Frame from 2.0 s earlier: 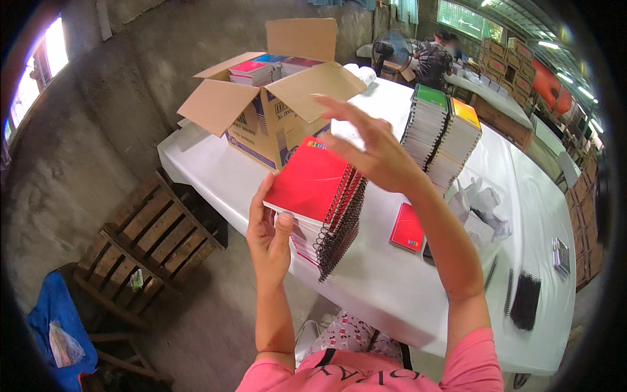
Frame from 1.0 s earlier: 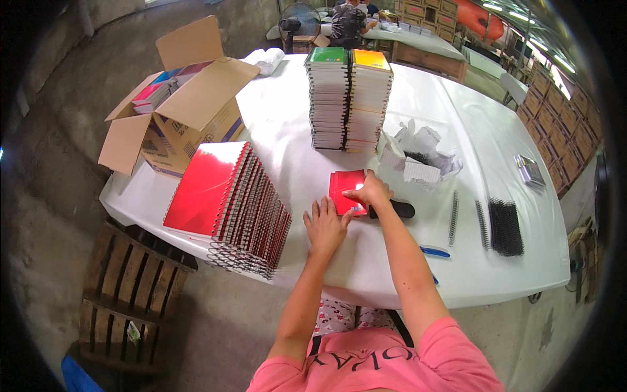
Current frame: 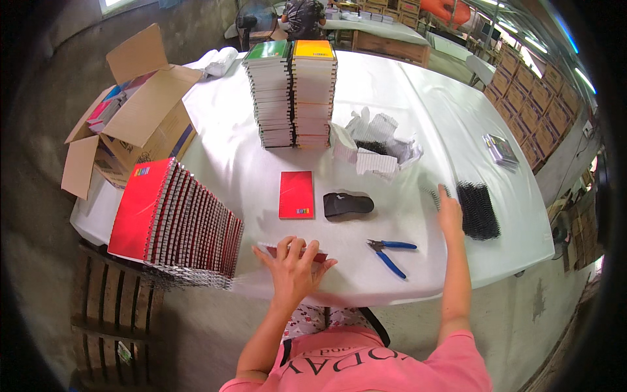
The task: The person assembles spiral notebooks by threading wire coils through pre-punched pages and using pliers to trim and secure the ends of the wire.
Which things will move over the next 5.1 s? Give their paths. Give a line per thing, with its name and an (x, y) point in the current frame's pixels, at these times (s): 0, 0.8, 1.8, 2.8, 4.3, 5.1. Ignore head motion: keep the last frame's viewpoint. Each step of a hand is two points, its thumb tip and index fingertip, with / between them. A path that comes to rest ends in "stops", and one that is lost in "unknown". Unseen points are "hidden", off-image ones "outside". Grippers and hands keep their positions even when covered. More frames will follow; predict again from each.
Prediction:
small red notebook: (297, 255) (299, 249) (299, 250) (307, 251) (320, 255) (318, 245)
black wire coil: (437, 203) (351, 241) (352, 244) (359, 258) (338, 255) (327, 233)
black rubber pad tool: (348, 205) (348, 205) (348, 205) (344, 203) (326, 233) (378, 200)
left hand: (330, 260)/(315, 248) (329, 248)/(313, 243) (329, 251)/(312, 246) (329, 259)/(309, 245) (321, 252)/(288, 232) (306, 244)/(301, 237)
right hand: (446, 209)/(441, 188) (354, 242)/(346, 235) (354, 249)/(348, 242) (360, 213)/(348, 198) (330, 242)/(313, 236) (392, 254)/(394, 233)

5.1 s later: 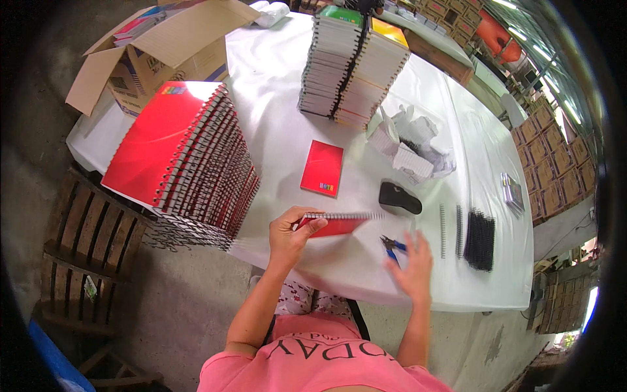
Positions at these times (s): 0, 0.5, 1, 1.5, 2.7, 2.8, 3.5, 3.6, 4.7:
small red notebook: (331, 225) (337, 207) (344, 208) (344, 216) (149, 141) (151, 139) (152, 134) stops
small red notebook: (322, 169) (322, 169) (322, 169) (322, 169) (322, 169) (322, 169) (320, 173) (320, 174) (330, 227)
black wire coil: (345, 216) (351, 205) (354, 205) (348, 199) (180, 152) (181, 152) (181, 143) stops
black wire coil: (442, 231) (442, 231) (442, 231) (442, 231) (442, 231) (442, 231) (442, 231) (442, 231) (432, 214)
blue-handled pliers: (393, 249) (368, 250) (355, 258) (388, 255) (419, 252) stops
left hand: (325, 221)/(320, 213) (333, 230)/(337, 210) (330, 233)/(339, 213) (317, 214)/(305, 192) (105, 176)/(112, 148) (103, 178)/(109, 149) (311, 197)/(296, 166) (312, 200)/(297, 165) (355, 238)/(338, 225)
right hand: (397, 254)/(405, 234) (357, 267)/(358, 245) (349, 272)/(346, 251) (385, 261)/(389, 242) (206, 90)/(204, 77) (211, 94)/(211, 74) (312, 173)/(327, 143) (311, 173)/(326, 144) (431, 222)/(433, 214)

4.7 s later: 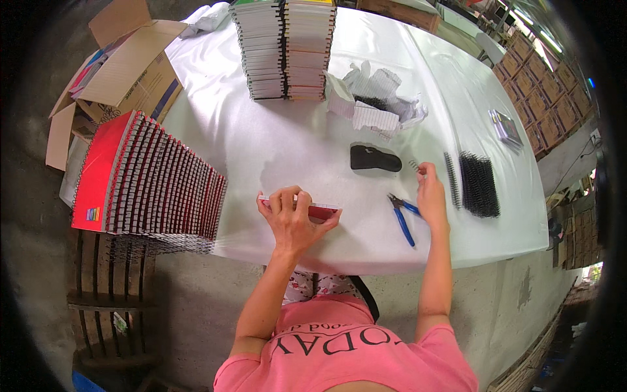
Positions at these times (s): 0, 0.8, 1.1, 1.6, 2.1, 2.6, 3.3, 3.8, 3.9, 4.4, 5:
small red notebook: (302, 208) (300, 213) (301, 213) (309, 221) (308, 222) (312, 220) (309, 212) (305, 215) (311, 215) (312, 215) (315, 217)
black wire coil: (416, 169) (355, 217) (348, 217) (360, 219) (370, 241) (364, 231) (346, 221) (344, 220) (338, 216) (327, 215) (329, 211)
black rubber pad tool: (375, 159) (375, 159) (375, 159) (369, 158) (346, 217) (358, 214) (364, 202) (315, 211) (332, 193) (327, 198) (393, 156)
left hand: (334, 212)/(310, 203) (336, 217)/(313, 206) (336, 220)/(310, 202) (329, 226)/(304, 212) (326, 224)/(304, 215) (324, 223)/(303, 216) (324, 221)/(296, 202) (322, 220)/(287, 194) (323, 220)/(287, 194) (323, 222)/(281, 187) (302, 202)/(290, 197)
right hand: (417, 177)/(417, 168) (349, 221)/(343, 213) (349, 216)/(344, 203) (382, 173)/(371, 155) (360, 215)/(340, 208) (359, 217)/(348, 209) (339, 207)/(327, 198) (330, 204)/(318, 195) (334, 205)/(324, 193) (319, 202)/(302, 191) (401, 166)/(397, 151)

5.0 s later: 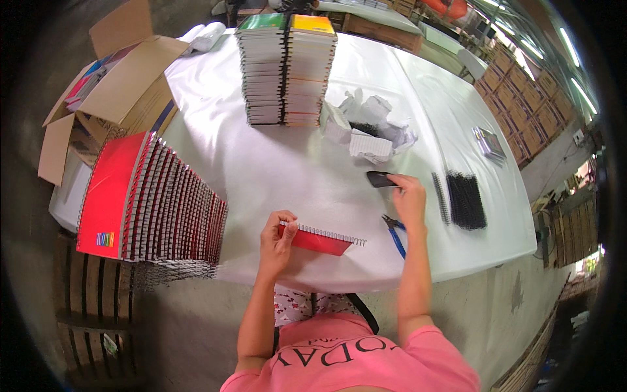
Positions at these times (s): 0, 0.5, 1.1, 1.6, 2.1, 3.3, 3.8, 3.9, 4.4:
small red notebook: (315, 241) (307, 209) (292, 208) (307, 203) (359, 246) (127, 129) (125, 182) (129, 179) (123, 187)
black wire coil: (328, 234) (316, 204) (304, 197) (309, 197) (331, 230) (136, 139) (142, 190) (146, 189) (140, 196)
black rubber pad tool: (384, 179) (403, 186) stops
blue-handled pliers: (395, 232) (388, 223) (320, 252) (325, 257) (402, 236) stops
left hand: (302, 227)/(289, 222) (303, 225)/(295, 210) (294, 227)/(289, 214) (291, 226)/(283, 215) (278, 250)/(276, 228) (20, 207)/(29, 168) (60, 228)/(87, 189) (60, 221)/(94, 183) (62, 229)/(88, 188)
right hand: (392, 189)/(388, 175) (380, 238)/(389, 218) (317, 261)/(313, 233) (319, 265)/(313, 245) (374, 250)/(377, 220) (97, 105)/(121, 53) (127, 116)/(136, 104) (134, 115)/(135, 112) (141, 119)/(134, 135)

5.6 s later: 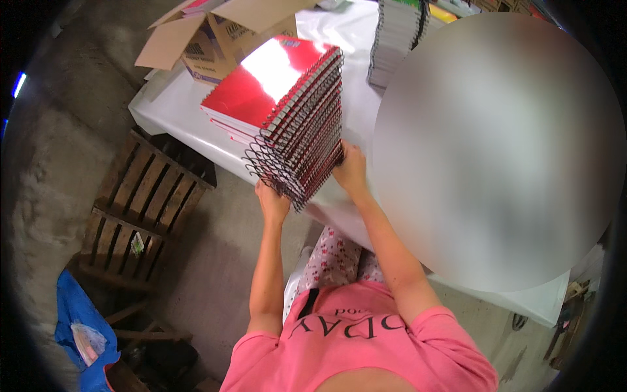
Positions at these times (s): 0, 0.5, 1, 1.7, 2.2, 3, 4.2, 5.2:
small red notebook: (269, 82) (226, 72) stops
stack of red spiral notebooks: (286, 120) (265, 129) (269, 129) (286, 136) stops
blue-handled pliers: hidden hidden hidden (460, 228) (332, 231) (332, 222) (337, 215) (341, 217)
left hand: (285, 185)/(274, 170) (275, 183)/(264, 167) (282, 173)/(277, 159) (296, 212)/(289, 205) (294, 211)/(293, 209) (300, 207)/(300, 207) (302, 216)/(301, 214) (303, 205)/(301, 206)
right hand: (330, 159)/(332, 147) (329, 179)/(341, 152) (315, 204)/(352, 142) (454, 234)/(471, 214) (342, 237)/(340, 212) (334, 229)/(334, 211) (338, 222)/(338, 205) (341, 227)/(340, 208)

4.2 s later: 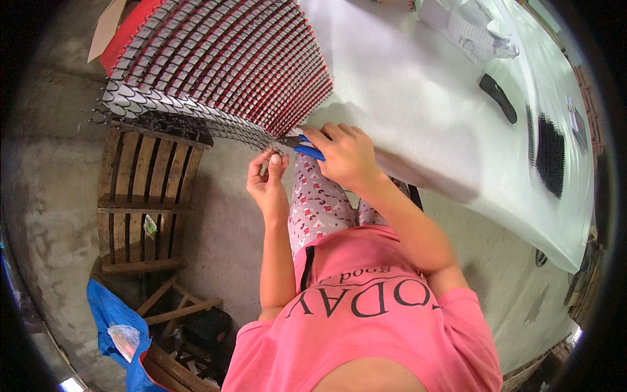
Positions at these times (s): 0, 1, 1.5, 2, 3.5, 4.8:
left hand: (274, 157)/(274, 154) (268, 143)/(269, 146) (269, 146)/(270, 146) (254, 163)/(264, 158) (257, 149)/(255, 149) (248, 142)/(246, 139)
right hand: (318, 155)/(311, 135) (322, 160)/(315, 137) (315, 156)/(308, 129) (318, 156)/(311, 126) (310, 154)/(302, 124) (311, 161)/(300, 133)

